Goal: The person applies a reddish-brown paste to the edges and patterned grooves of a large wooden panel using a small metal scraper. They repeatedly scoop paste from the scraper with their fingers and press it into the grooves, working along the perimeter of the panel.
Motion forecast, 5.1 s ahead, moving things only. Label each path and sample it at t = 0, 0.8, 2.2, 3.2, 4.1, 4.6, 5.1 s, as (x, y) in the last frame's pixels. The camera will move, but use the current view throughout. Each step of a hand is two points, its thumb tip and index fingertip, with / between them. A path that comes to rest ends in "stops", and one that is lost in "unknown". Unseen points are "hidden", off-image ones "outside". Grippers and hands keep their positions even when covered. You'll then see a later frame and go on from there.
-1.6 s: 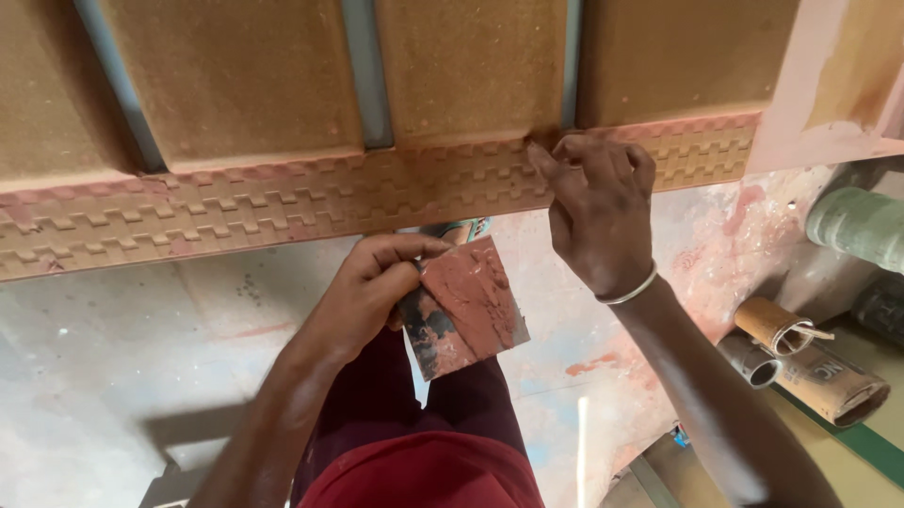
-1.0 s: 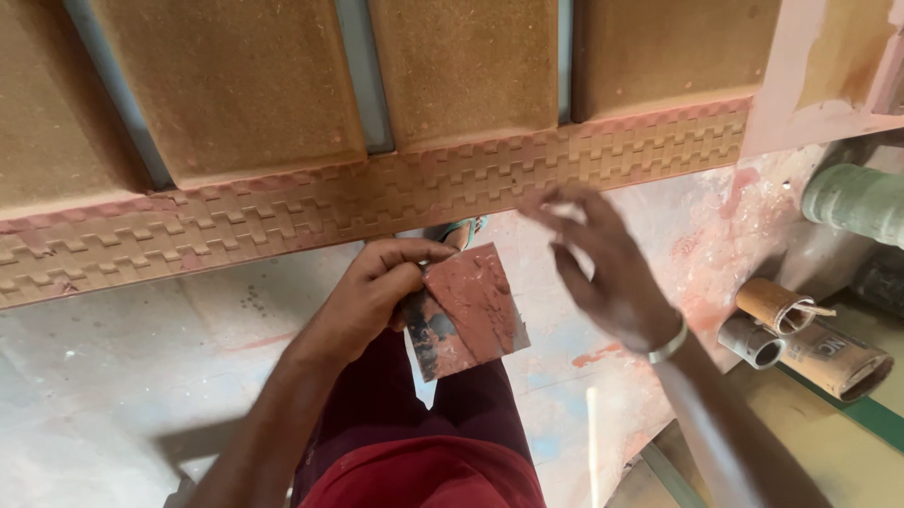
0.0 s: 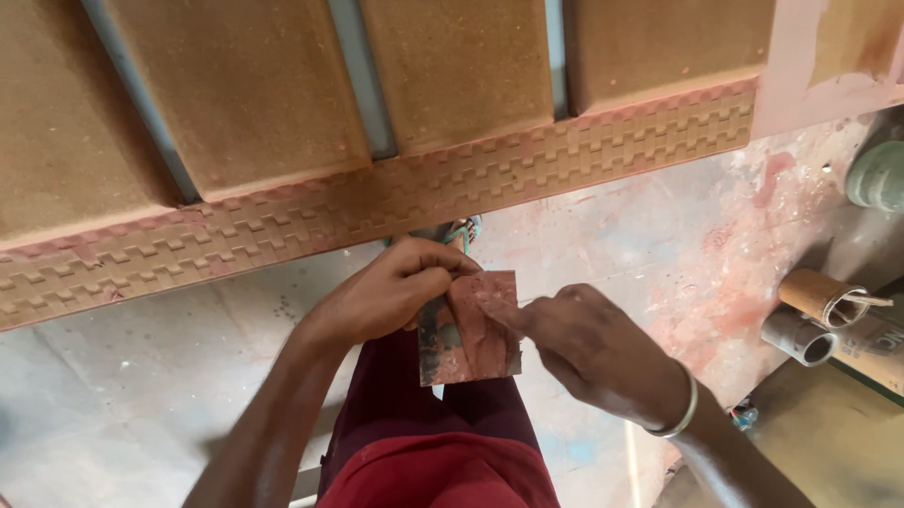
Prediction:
metal scraper with reddish-brown paste: (470, 327) (390, 212) (253, 136) (291, 288) (320, 193) (277, 238) (293, 213)
left hand: (443, 284)/(474, 282) (328, 157)/(371, 149) (179, 111)/(247, 90) (294, 219)/(345, 241) (290, 128)/(353, 136) (271, 170)/(317, 180) (275, 146)/(324, 156)
right hand: (540, 354)/(487, 304) (532, 178)/(551, 133) (429, 202)/(430, 161) (406, 308)/(372, 257) (536, 192)/(539, 142) (391, 243)/(393, 185) (430, 248)/(411, 167)

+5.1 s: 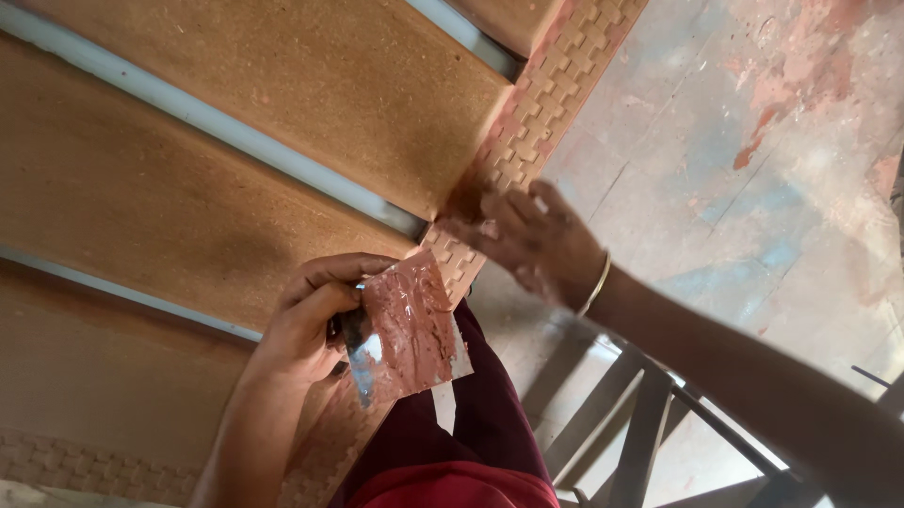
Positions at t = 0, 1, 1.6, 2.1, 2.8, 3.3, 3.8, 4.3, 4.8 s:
metal scraper with reddish-brown paste: (404, 329) (424, 323) (401, 314) (345, 291) (468, 416) (399, 418) (343, 385) (316, 380) (300, 378)
left hand: (354, 297)/(387, 276) (374, 294)/(405, 271) (350, 295)/(382, 270) (287, 287)/(311, 250) (422, 386)/(443, 360) (350, 410)/(369, 383) (278, 381)/(304, 353) (251, 373)/(284, 349) (232, 380)/(268, 354)
right hand: (507, 255)/(444, 221) (527, 167)/(504, 115) (487, 220)/(472, 179) (491, 215)/(470, 174) (538, 376)/(452, 385) (486, 461)/outside (446, 303)/(423, 250) (444, 308)/(417, 270) (436, 297)/(409, 267)

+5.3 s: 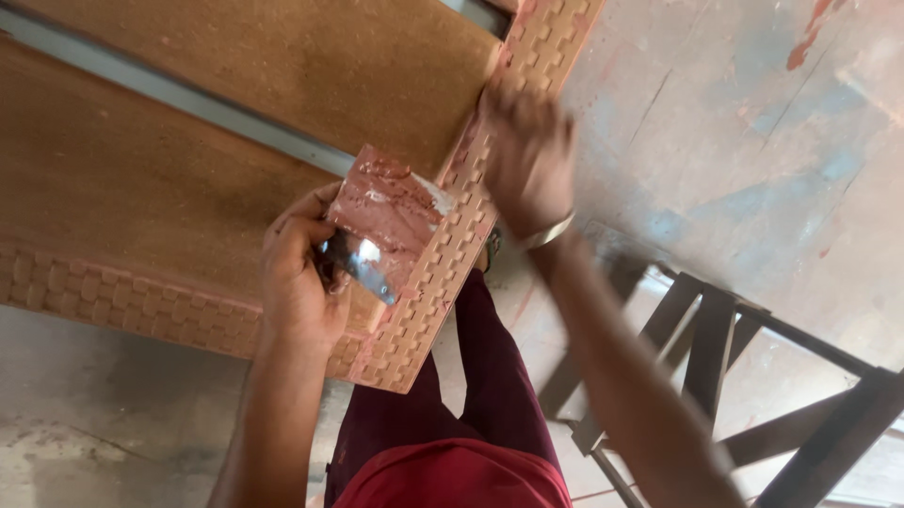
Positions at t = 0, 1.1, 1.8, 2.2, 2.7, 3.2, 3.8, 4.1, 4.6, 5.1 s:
metal scraper with reddish-brown paste: (386, 223) (384, 160) (379, 199) (383, 214) (423, 282) (515, 427) (607, 464) outside outside outside
left hand: (322, 218)/(356, 187) (326, 174)/(359, 133) (316, 202)/(346, 171) (322, 213)/(351, 187) (367, 263)/(392, 242) (450, 368)/(509, 352) (569, 436)/(584, 425) outside outside outside
right hand: (522, 131)/(495, 86) (474, 225)/(449, 197) (534, 182)/(497, 155) (542, 114)/(509, 87) (531, 180)/(498, 177) (615, 411)/(578, 361) outside outside outside outside

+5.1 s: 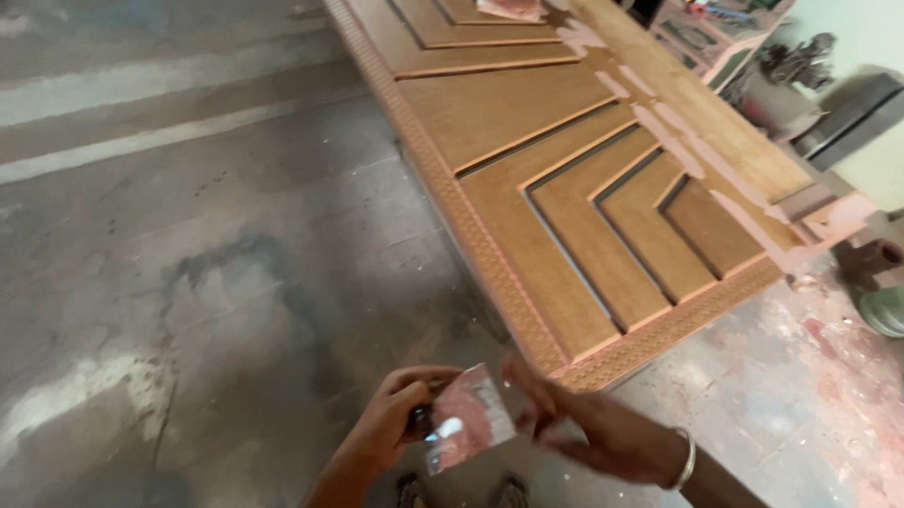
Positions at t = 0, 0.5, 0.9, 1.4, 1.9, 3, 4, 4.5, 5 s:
metal scraper with reddish-brown paste: (466, 418) (414, 338) (388, 173) (353, 77) outside outside outside outside outside
left hand: (424, 389)/(455, 377) (385, 315)/(416, 292) (360, 164)/(381, 139) (331, 74)/(351, 62) outside outside outside outside outside
right hand: (541, 443)/(516, 352) (482, 320)/(427, 285) (429, 162)/(394, 115) (396, 39)/(357, 6) outside outside outside outside outside

